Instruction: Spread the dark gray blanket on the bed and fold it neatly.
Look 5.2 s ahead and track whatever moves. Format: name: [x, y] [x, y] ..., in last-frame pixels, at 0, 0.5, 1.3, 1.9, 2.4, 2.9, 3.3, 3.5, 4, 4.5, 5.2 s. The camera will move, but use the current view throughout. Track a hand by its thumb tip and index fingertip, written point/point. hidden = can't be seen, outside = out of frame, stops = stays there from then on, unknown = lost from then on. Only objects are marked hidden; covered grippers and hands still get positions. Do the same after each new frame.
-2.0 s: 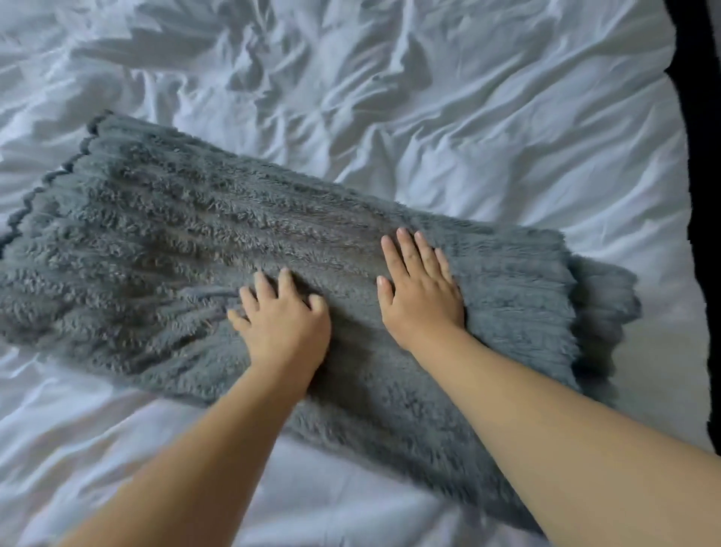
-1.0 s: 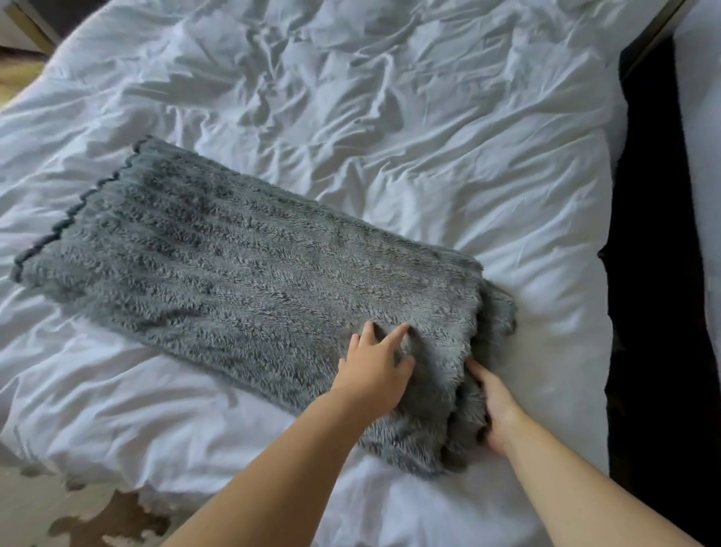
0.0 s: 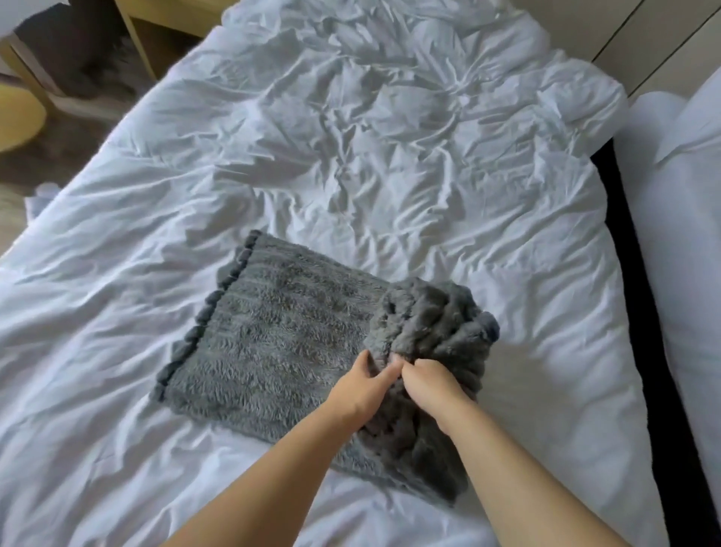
dark gray ribbed fleece blanket: [332, 361] [349, 358] [349, 358] [352, 353] [358, 354] [351, 357] [344, 349] [330, 337] [263, 313] [251, 306] [264, 317]
left hand: [401, 357]/[368, 347] [443, 424]/[412, 363] [416, 353]/[398, 321] [417, 342]/[405, 324] [441, 345]/[447, 322] [417, 340]/[403, 320] [378, 334]/[371, 311] [334, 325]/[338, 308] [146, 337]/[157, 345] [170, 302]/[149, 294] [185, 315]/[163, 306]
right hand: [399, 351]/[407, 363] [489, 344]/[481, 344] [395, 322]/[432, 311] [464, 332]/[455, 327] [437, 340]/[438, 348] [459, 349]/[434, 357] [437, 326]/[410, 334] [411, 303]/[386, 307] [211, 298]/[247, 253] [195, 259]/[198, 256] [231, 254]/[214, 240]

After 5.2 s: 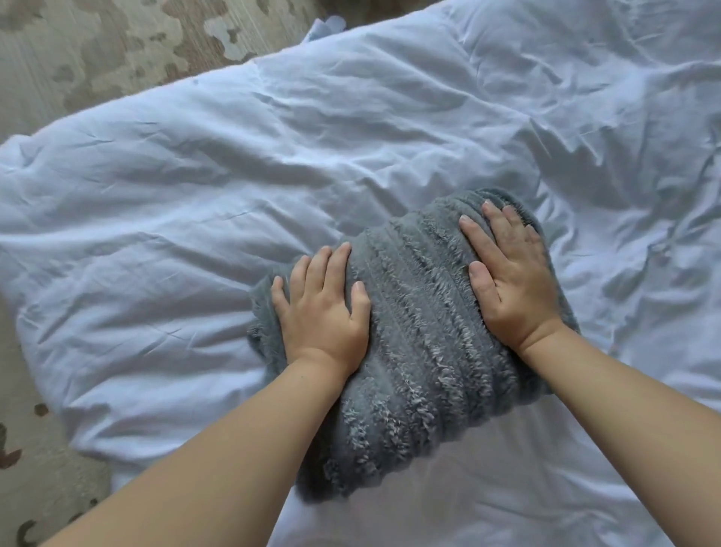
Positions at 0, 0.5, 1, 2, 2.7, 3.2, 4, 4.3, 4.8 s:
dark gray ribbed fleece blanket: [417, 338] [404, 305] [404, 318] [409, 312] [413, 302] [415, 327] [423, 308] [421, 312] [413, 315]
left hand: [359, 283]/[346, 241] [364, 280]/[346, 248] [366, 275]/[347, 245] [372, 268]/[352, 240] [376, 262]/[352, 238] [348, 252]/[338, 236] [465, 282]/[491, 253] [468, 286]/[491, 259] [400, 264]/[410, 216]
right hand: [471, 260]/[463, 219] [450, 262]/[450, 229] [451, 260]/[453, 225] [450, 251]/[452, 217] [449, 244]/[451, 212] [516, 341]/[558, 337] [458, 344]/[489, 371] [463, 343]/[489, 372] [560, 326]/[571, 334]

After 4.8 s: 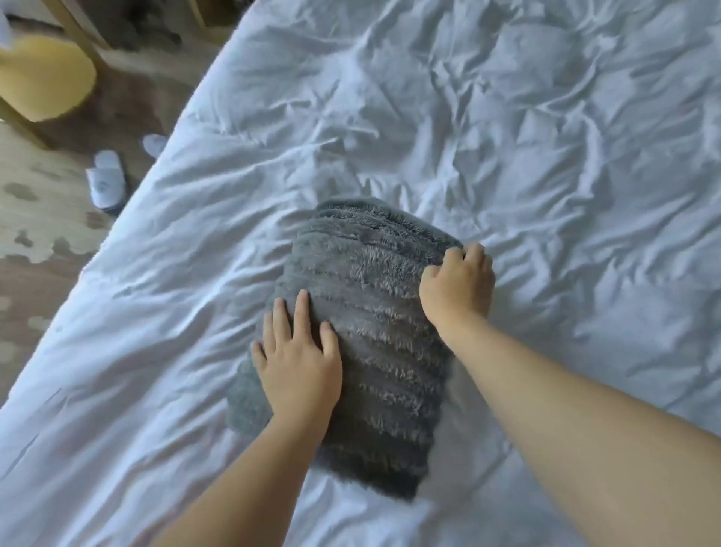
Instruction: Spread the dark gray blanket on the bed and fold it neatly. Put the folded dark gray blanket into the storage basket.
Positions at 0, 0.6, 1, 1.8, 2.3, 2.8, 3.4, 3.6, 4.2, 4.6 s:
dark gray ribbed fleece blanket: [360, 338] [358, 316] [367, 332] [388, 378] outside hidden hidden hidden hidden outside
left hand: [324, 321]/[302, 286] [325, 310]/[303, 293] [351, 338]/[303, 303] [314, 410]/[328, 408] outside unknown
right hand: [440, 262]/[450, 258] [404, 247]/[410, 245] [408, 232]/[398, 253] [481, 308]/[452, 346] [437, 506]/[369, 535] unknown

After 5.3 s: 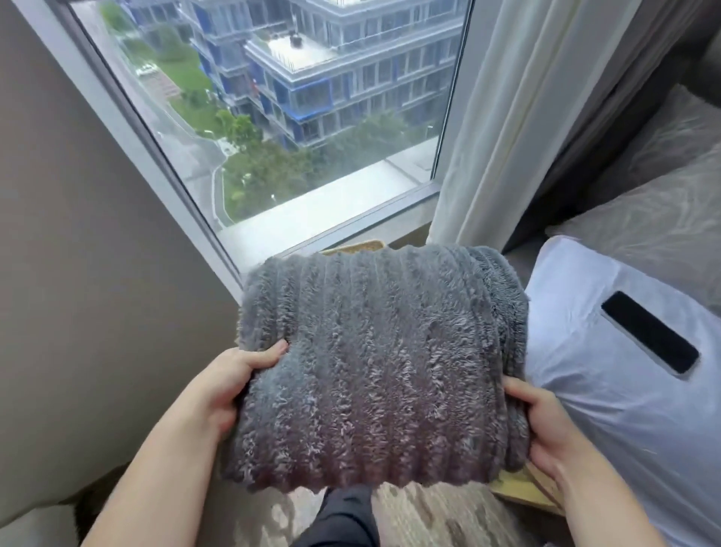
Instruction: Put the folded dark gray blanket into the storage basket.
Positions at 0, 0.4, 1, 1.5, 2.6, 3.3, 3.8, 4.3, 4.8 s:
dark gray ribbed fleece blanket: [381, 367] [382, 254] [344, 232] [345, 271] [348, 302] [346, 298] [347, 305] [345, 300] [345, 297]
left hand: [290, 353]/[301, 351] [318, 235]/[325, 241] [298, 226]/[305, 230] [311, 268]/[315, 276] [318, 298]/[311, 308] [332, 298]/[324, 293] [334, 309]/[327, 301] [331, 299]/[325, 294] [325, 289]/[317, 287]
right hand: [489, 384]/[467, 378] [458, 269]/[440, 272] [397, 229]/[385, 233] [382, 262]/[374, 267] [379, 294]/[378, 298] [354, 288]/[356, 278] [356, 295]/[357, 285] [354, 290]/[356, 282] [355, 283]/[359, 276]

